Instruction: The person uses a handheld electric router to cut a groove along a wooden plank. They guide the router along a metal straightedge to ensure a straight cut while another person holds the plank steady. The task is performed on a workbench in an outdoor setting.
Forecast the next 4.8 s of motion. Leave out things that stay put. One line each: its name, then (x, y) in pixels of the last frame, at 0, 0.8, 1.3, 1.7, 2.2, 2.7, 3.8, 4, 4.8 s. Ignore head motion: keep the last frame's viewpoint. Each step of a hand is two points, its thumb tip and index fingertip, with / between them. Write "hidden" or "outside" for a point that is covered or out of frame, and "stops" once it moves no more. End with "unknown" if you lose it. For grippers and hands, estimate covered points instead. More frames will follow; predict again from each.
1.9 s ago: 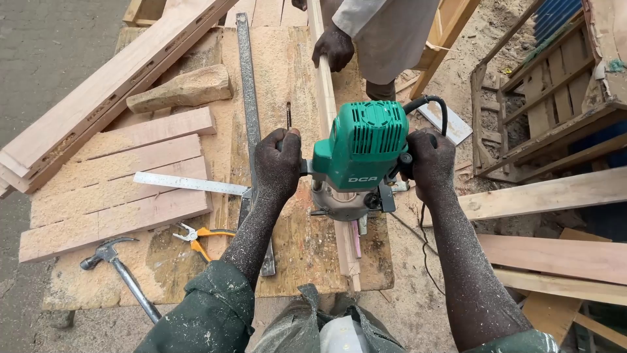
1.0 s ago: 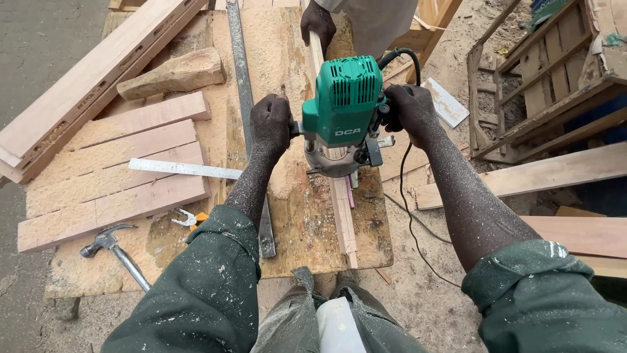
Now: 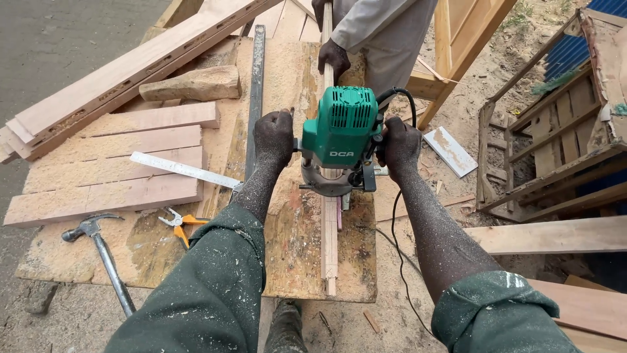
green electric router: (342, 139) (342, 145) (343, 141) (345, 170) (345, 178) (339, 182) (345, 155) (344, 147) (347, 181)
left hand: (284, 114)/(290, 126) (288, 116)/(292, 133) (286, 114)/(291, 128) (283, 143)/(288, 158) (283, 150)/(290, 164) (281, 152)/(289, 170) (286, 129)/(292, 141) (287, 121)/(292, 134) (284, 151)/(290, 164)
right hand: (387, 118)/(378, 138) (388, 123)/(384, 141) (388, 121)/(384, 139) (393, 149)/(387, 167) (394, 155)/(387, 175) (387, 159)/(383, 178) (393, 132)/(387, 152) (391, 125)/(384, 144) (396, 158)/(388, 177)

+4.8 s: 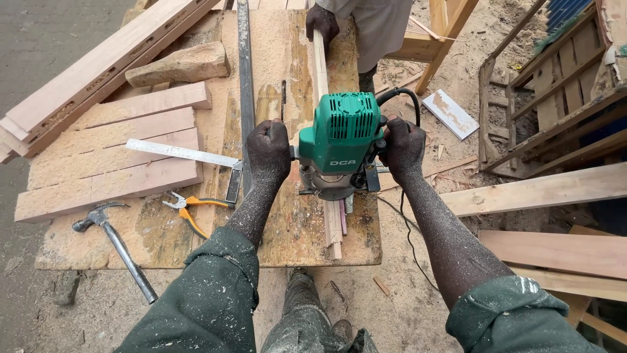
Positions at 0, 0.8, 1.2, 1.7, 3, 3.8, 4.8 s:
green electric router: (341, 146) (333, 109) (339, 131) (337, 132) (336, 114) (337, 147) (335, 111)
left hand: (274, 121)/(283, 135) (275, 88)/(282, 102) (274, 108)/(282, 123) (274, 110)/(282, 124) (277, 93)/(284, 107) (273, 123)/(282, 138) (274, 87)/(280, 104)
right hand: (388, 117)/(381, 138) (380, 82)/(376, 101) (386, 103)/(379, 124) (386, 104)/(382, 124) (382, 89)/(379, 105) (382, 117)/(377, 137) (377, 88)/(373, 104)

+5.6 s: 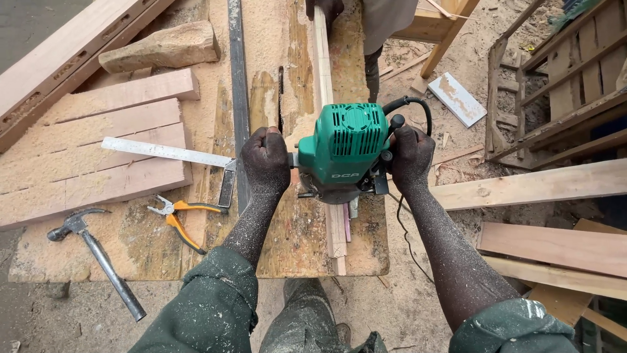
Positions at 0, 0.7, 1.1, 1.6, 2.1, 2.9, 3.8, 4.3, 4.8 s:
green electric router: (344, 156) (345, 111) (351, 193) (354, 193) (352, 189) (355, 214) (357, 249) (355, 247) (351, 237)
left hand: (269, 130)/(278, 148) (266, 79)/(276, 99) (265, 164)/(277, 181) (270, 165)/(280, 180) (272, 158)/(283, 180) (265, 186)/(277, 204) (266, 225)/(280, 242) (267, 223)/(281, 242) (273, 215)/(288, 237)
right hand: (399, 125)/(393, 142) (405, 79)/(395, 101) (414, 158)/(403, 181) (417, 162)/(405, 183) (416, 151)/(405, 173) (421, 178)/(409, 202) (426, 212)/(413, 233) (423, 207)/(410, 229) (411, 203)/(403, 221)

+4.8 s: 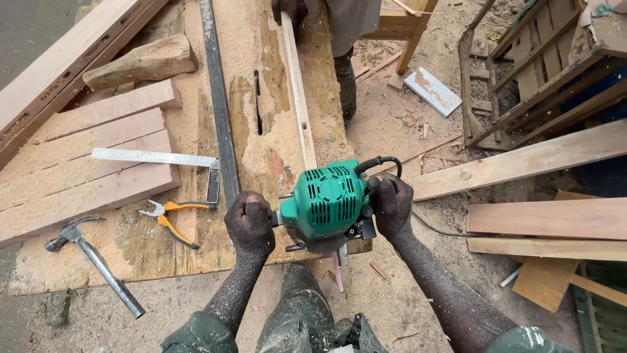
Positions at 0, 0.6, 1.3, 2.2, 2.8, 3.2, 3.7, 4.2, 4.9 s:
green electric router: (323, 208) (327, 209) (321, 190) (319, 183) (321, 190) (319, 181) (327, 210) (326, 201) (328, 195)
left hand: (249, 193)/(265, 212) (247, 196)/(259, 212) (243, 174)/(257, 191) (240, 166)/(254, 181) (244, 173)/(258, 192) (245, 165)/(260, 181) (245, 193)/(261, 210) (251, 183)/(264, 201) (252, 179)/(266, 195)
right hand: (375, 173)/(371, 191) (384, 166)/(379, 188) (378, 150)/(372, 173) (375, 145)/(369, 167) (377, 149)/(372, 171) (372, 142)/(367, 165) (384, 168)/(376, 191) (379, 160)/(374, 182) (379, 154)/(376, 175)

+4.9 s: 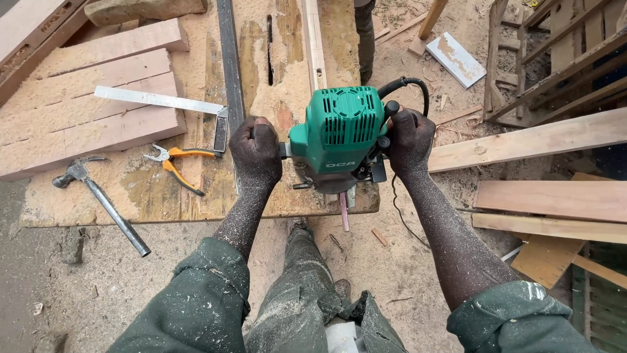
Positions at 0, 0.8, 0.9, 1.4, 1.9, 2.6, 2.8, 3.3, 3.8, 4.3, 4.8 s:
green electric router: (338, 143) (333, 119) (336, 122) (337, 153) (334, 114) (338, 105) (337, 107) (330, 111) (338, 151) (330, 99) (338, 147)
left hand: (259, 117)/(272, 138) (257, 95)/(269, 113) (255, 98)/(266, 116) (257, 129)/(270, 148) (255, 88)/(267, 109) (253, 80)/(265, 98) (257, 83)/(267, 100) (251, 86)/(264, 103) (258, 127)/(269, 144) (253, 74)/(264, 93) (250, 122)/(264, 142)
right hand: (396, 103)/(390, 128) (393, 82)/(385, 107) (399, 84)/(390, 112) (400, 111)/(391, 134) (390, 78)/(385, 101) (398, 69)/(388, 92) (394, 69)/(385, 94) (389, 74)/(381, 99) (398, 114)/(391, 136) (387, 63)/(382, 86) (399, 108)/(390, 129)

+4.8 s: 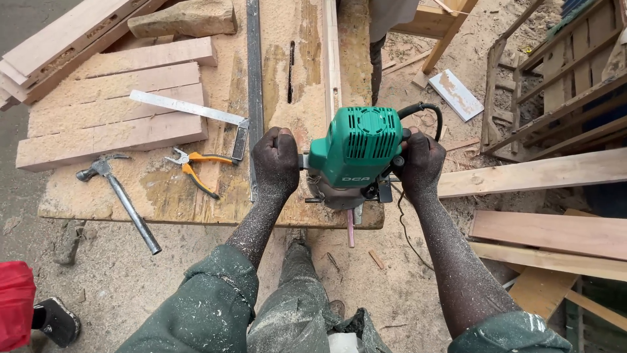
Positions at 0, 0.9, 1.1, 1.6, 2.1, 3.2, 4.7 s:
green electric router: (355, 159) (354, 87) (345, 52) outside outside (339, 11) (341, 15)
left hand: (280, 129)/(289, 149) (283, 55)/(293, 76) (284, 18)/(290, 40) outside outside outside/(293, 0) outside/(288, 6)
right hand: (411, 129)/(402, 147) (413, 57)/(406, 80) (396, 24)/(389, 45) outside outside outside/(382, 9) outside/(379, 3)

